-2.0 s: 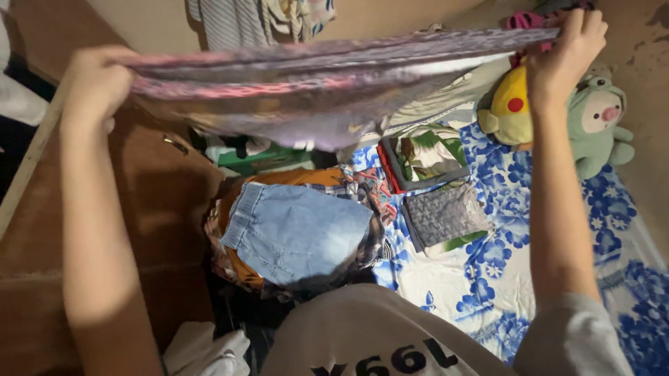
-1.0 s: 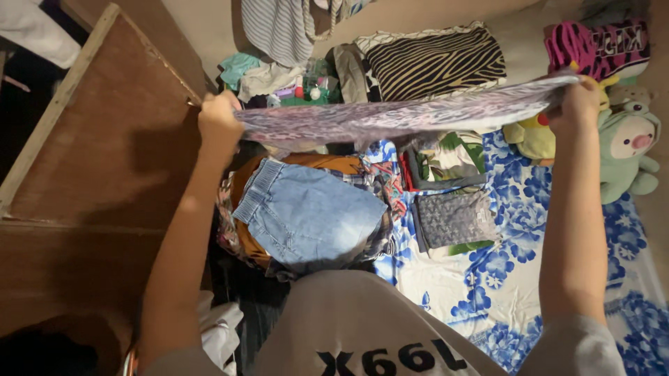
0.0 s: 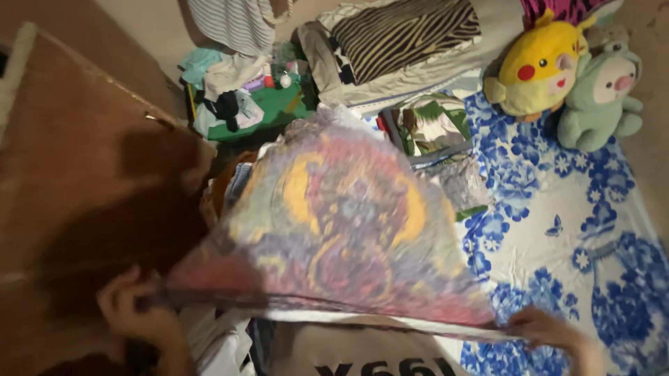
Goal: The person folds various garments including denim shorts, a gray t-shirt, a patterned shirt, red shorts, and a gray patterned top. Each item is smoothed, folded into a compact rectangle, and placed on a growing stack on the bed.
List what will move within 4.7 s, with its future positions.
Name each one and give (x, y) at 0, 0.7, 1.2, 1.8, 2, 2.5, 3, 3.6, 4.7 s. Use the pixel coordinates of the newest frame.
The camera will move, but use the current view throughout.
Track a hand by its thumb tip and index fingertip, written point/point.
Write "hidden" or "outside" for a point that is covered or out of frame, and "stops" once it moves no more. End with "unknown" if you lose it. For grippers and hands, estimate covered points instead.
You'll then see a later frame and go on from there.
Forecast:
multicolored paisley top: (347, 219) (301, 255) (284, 227) (301, 221) (330, 229) (305, 115) (263, 161) (293, 220) (291, 212)
left hand: (148, 277)/(152, 286) (182, 318)/(197, 304) (223, 293)/(243, 276) (207, 332)/(196, 318) (196, 321)/(172, 297) (48, 72)/(39, 53) (100, 260)/(101, 248) (191, 304)/(196, 294) (200, 201)/(199, 193)
right hand: (510, 332)/(504, 327) (378, 239)/(377, 231) (296, 147)/(306, 151) (366, 109)/(362, 101) (459, 84)/(451, 79) outside (472, 156)/(467, 145) (404, 235)/(399, 229) (348, 152)/(347, 151)

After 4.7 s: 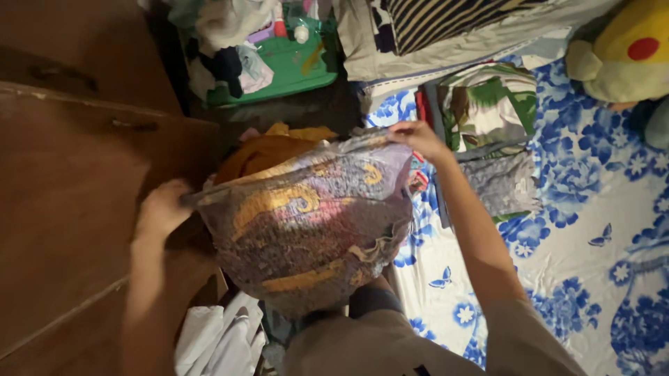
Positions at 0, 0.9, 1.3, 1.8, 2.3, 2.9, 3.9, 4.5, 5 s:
multicolored paisley top: (308, 219) (298, 235) (287, 239) (272, 257) (238, 269) (303, 224) (322, 232) (395, 221) (482, 301)
left hand: (193, 201)/(191, 189) (222, 261)/(203, 248) (206, 263)/(218, 249) (163, 305)/(169, 287) outside/(58, 374) (342, 293)/(341, 273) (269, 277)/(260, 264) (415, 301)/(410, 295) outside
right hand: (390, 139)/(388, 135) (380, 231)/(383, 215) (252, 275)/(241, 249) (259, 271)/(253, 242) (253, 264)/(261, 226) (364, 241)/(371, 217) (389, 259)/(395, 243) (405, 252)/(386, 246) (494, 313)/(476, 300)

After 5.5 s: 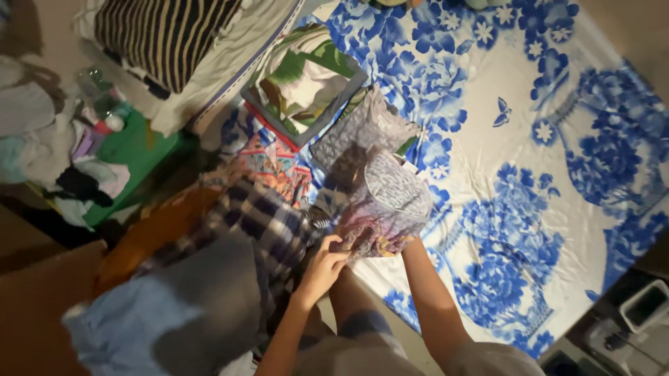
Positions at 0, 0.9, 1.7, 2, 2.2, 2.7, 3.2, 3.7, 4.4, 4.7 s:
multicolored paisley top: (382, 207) (363, 145) stops
light blue denim shorts: (167, 311) (167, 311) (192, 321) (184, 325) (176, 352) outside outside (121, 359) (190, 254) (177, 261)
left hand: (345, 260)/(349, 254) (322, 255)/(322, 254) (107, 368)/(95, 364) outside/(106, 350) outside/(103, 352) outside outside outside (106, 316)/(109, 285) (130, 320)/(114, 304)
right hand: (403, 185)/(386, 183) (367, 233)/(360, 236) (243, 262)/(256, 234) outside outside outside outside/(158, 368) (191, 349)/(161, 326) (241, 241)/(248, 224) (234, 266)/(231, 272)

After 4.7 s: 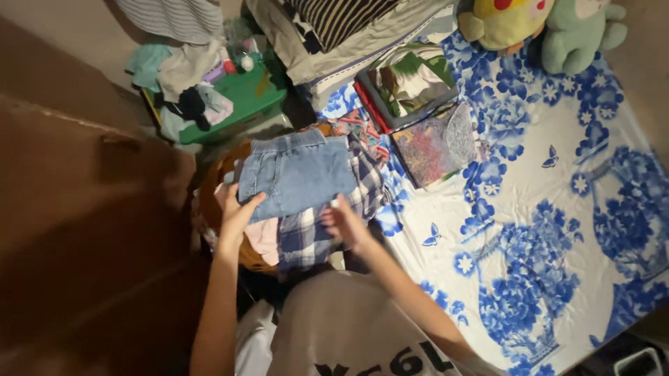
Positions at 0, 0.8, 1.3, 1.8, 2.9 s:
light blue denim shorts: (298, 174) (416, 101) (424, 82) stops
navy and white plaid garment: (319, 228) (319, 228) (319, 228) (326, 210) (413, 265)
left hand: (266, 194)/(254, 180) (404, 100)/(397, 97) (393, 114)/(384, 101) (314, 176)/(298, 164) (475, 277)/(499, 261)
right hand: (343, 193)/(330, 201) (427, 103)/(428, 96) (418, 130)/(419, 127) (356, 171)/(347, 151) (468, 286)/(465, 259)

